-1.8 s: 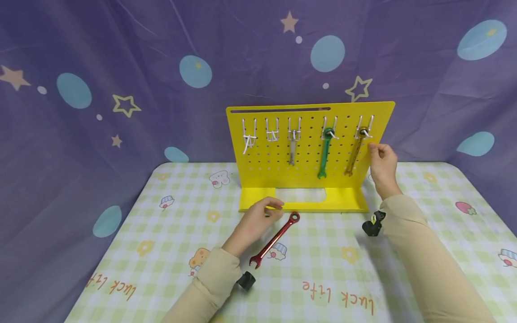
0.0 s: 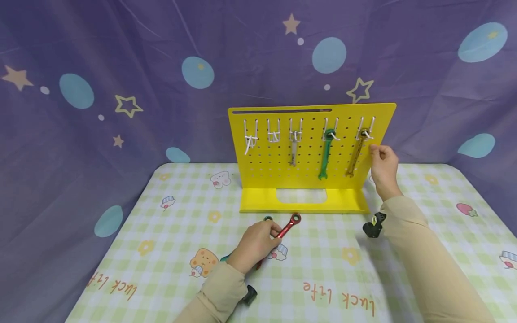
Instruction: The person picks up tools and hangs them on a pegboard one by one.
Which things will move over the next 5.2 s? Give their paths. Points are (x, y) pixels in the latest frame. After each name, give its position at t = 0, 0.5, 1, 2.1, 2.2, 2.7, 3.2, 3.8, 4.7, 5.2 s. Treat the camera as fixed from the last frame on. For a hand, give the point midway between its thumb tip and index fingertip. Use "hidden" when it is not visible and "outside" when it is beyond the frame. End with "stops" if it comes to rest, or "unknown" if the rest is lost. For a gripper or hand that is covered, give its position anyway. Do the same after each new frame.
red combination wrench: (276, 240) (277, 239) (277, 232) (279, 206) (278, 204) (279, 195) (279, 184) (275, 170) (275, 165) (275, 163)
left hand: (275, 236) (275, 237) (276, 231) (274, 203) (274, 201) (276, 191) (276, 180) (271, 168) (272, 161) (271, 158)

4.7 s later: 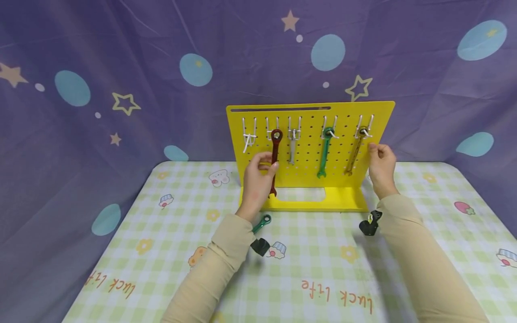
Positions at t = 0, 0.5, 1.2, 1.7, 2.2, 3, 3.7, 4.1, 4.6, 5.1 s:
left hand: (270, 159) (270, 157) (268, 157) (268, 158) (267, 163) (260, 181) (249, 206) (240, 220) (246, 234) (243, 238)

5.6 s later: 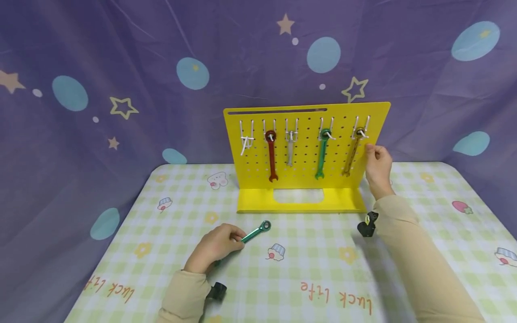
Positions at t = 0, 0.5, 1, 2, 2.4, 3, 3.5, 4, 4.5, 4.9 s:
large teal-green combination wrench: (243, 241) (240, 239) (242, 230) (250, 212) (254, 204) (245, 189) (240, 182) (240, 177) (241, 174) (242, 170)
left hand: (240, 243) (237, 240) (239, 230) (246, 213) (250, 204) (241, 191) (237, 183) (236, 178) (238, 173) (238, 169)

